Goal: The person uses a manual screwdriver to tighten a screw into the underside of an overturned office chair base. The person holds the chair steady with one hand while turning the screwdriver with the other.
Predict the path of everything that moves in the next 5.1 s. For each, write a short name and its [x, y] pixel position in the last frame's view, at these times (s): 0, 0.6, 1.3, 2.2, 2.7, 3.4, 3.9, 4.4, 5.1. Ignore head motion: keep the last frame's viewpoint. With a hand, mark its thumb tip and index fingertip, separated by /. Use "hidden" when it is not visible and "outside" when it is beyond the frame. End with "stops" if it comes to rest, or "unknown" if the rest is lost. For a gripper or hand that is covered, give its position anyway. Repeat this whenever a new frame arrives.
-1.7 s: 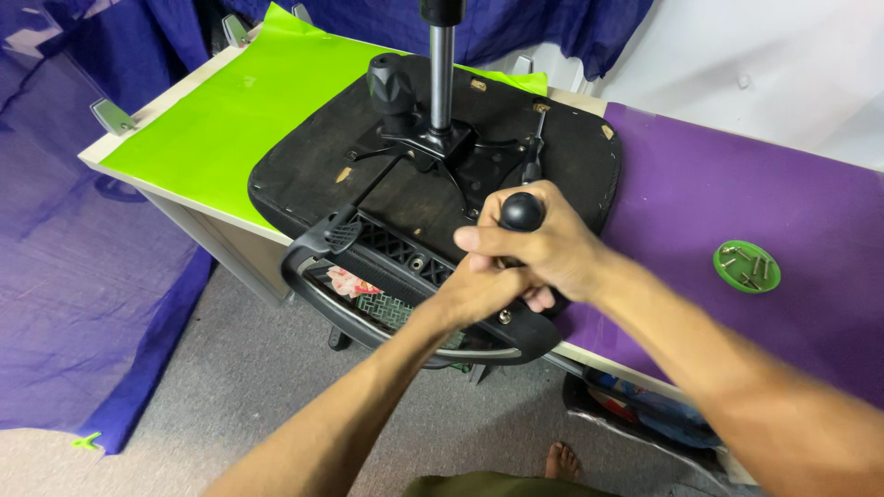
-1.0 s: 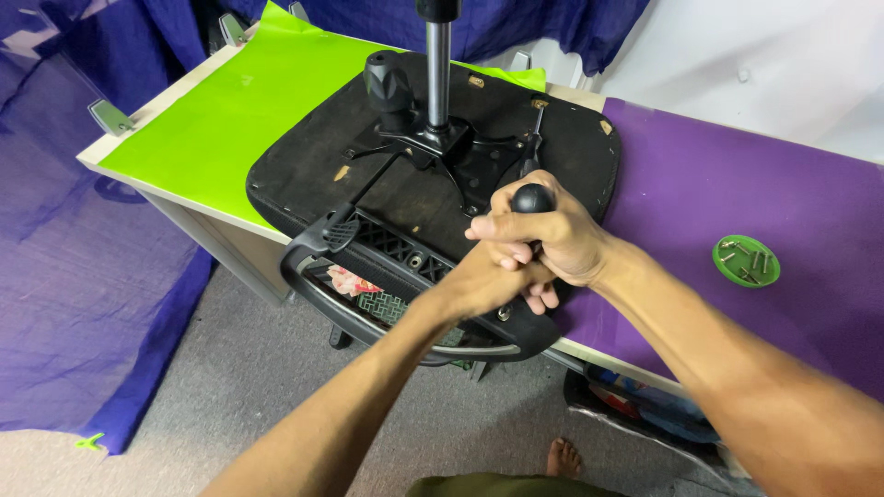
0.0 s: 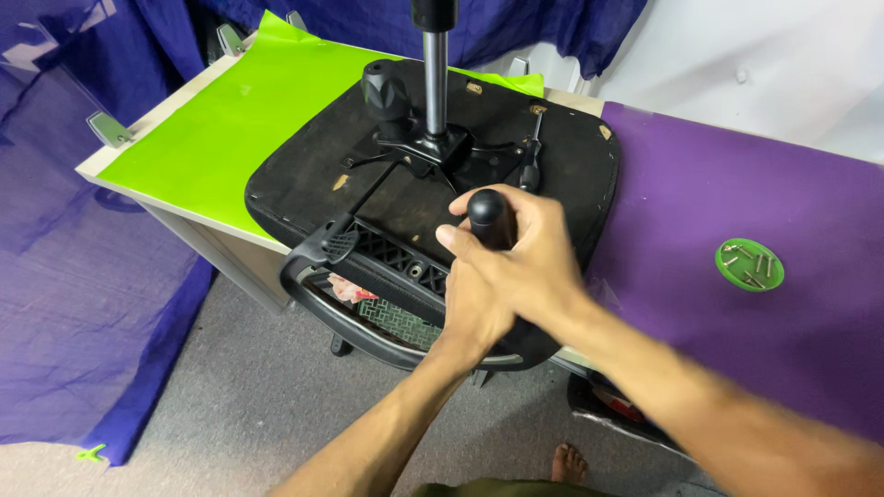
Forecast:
large black-handled screwdriver: [492, 239] [523, 241] [529, 231] [518, 242] [519, 232] [499, 240] [512, 238] [511, 232] [509, 241]
left hand: [524, 260]/[504, 239] [550, 278]/[554, 287] [552, 256]/[550, 248] [547, 283]/[551, 277] [540, 254]/[532, 248] [527, 260]/[515, 252] [536, 285]/[546, 285] [538, 248]/[525, 237] [523, 272]/[537, 253]
right hand: [444, 234]/[462, 233] [486, 235]/[500, 259] [468, 203]/[510, 230] [464, 232]/[501, 256] [468, 227]/[496, 232] [440, 231]/[471, 233] [467, 253]/[508, 255] [450, 242]/[488, 226] [460, 250]/[493, 248]

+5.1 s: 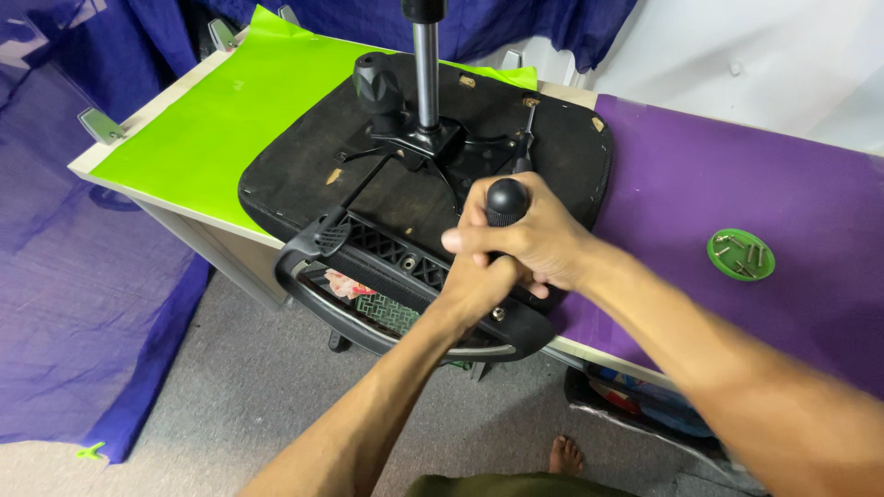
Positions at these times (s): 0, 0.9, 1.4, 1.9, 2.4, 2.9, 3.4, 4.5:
large black-handled screwdriver: [504, 231] [527, 224] [512, 228] [516, 229] [510, 223] [524, 229] [516, 220] [512, 227]
left hand: [518, 262]/[532, 244] [546, 260]/[561, 248] [541, 271]/[544, 274] [545, 242]/[536, 226] [537, 245]/[535, 229] [533, 275]/[552, 280] [542, 248]/[534, 251] [542, 269]/[547, 272]
right hand: [455, 240]/[488, 237] [482, 215]/[514, 227] [452, 211]/[495, 243] [455, 209]/[490, 224] [457, 213]/[486, 227] [489, 236]/[530, 243] [448, 205]/[493, 225] [464, 228]/[498, 239]

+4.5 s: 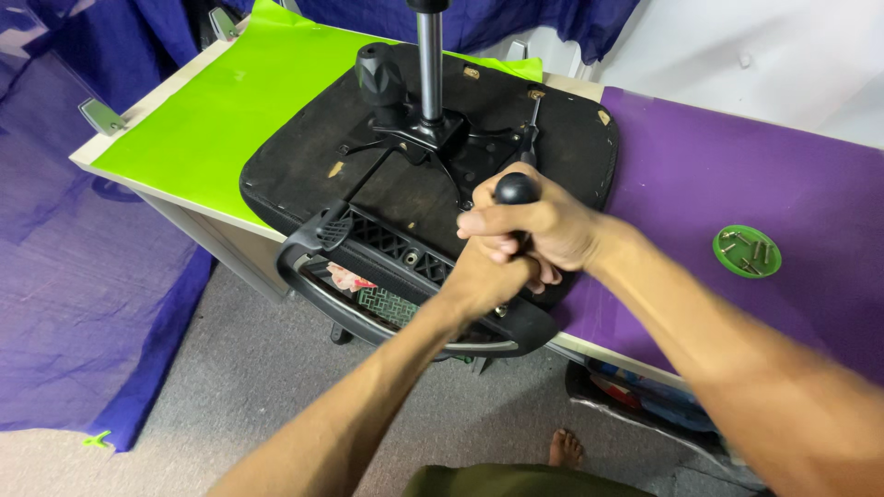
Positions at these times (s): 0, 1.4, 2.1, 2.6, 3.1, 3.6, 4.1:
left hand: [544, 264]/[549, 267] [535, 252]/[541, 232] [530, 256]/[536, 253] [535, 281]/[546, 276] [548, 241]/[532, 220] [537, 243]/[534, 238] [530, 271]/[546, 273]
right hand: [465, 223]/[500, 235] [463, 217]/[502, 225] [450, 226]/[487, 223] [458, 243]/[507, 242] [467, 187]/[494, 225] [454, 199]/[475, 196] [461, 207]/[512, 201]

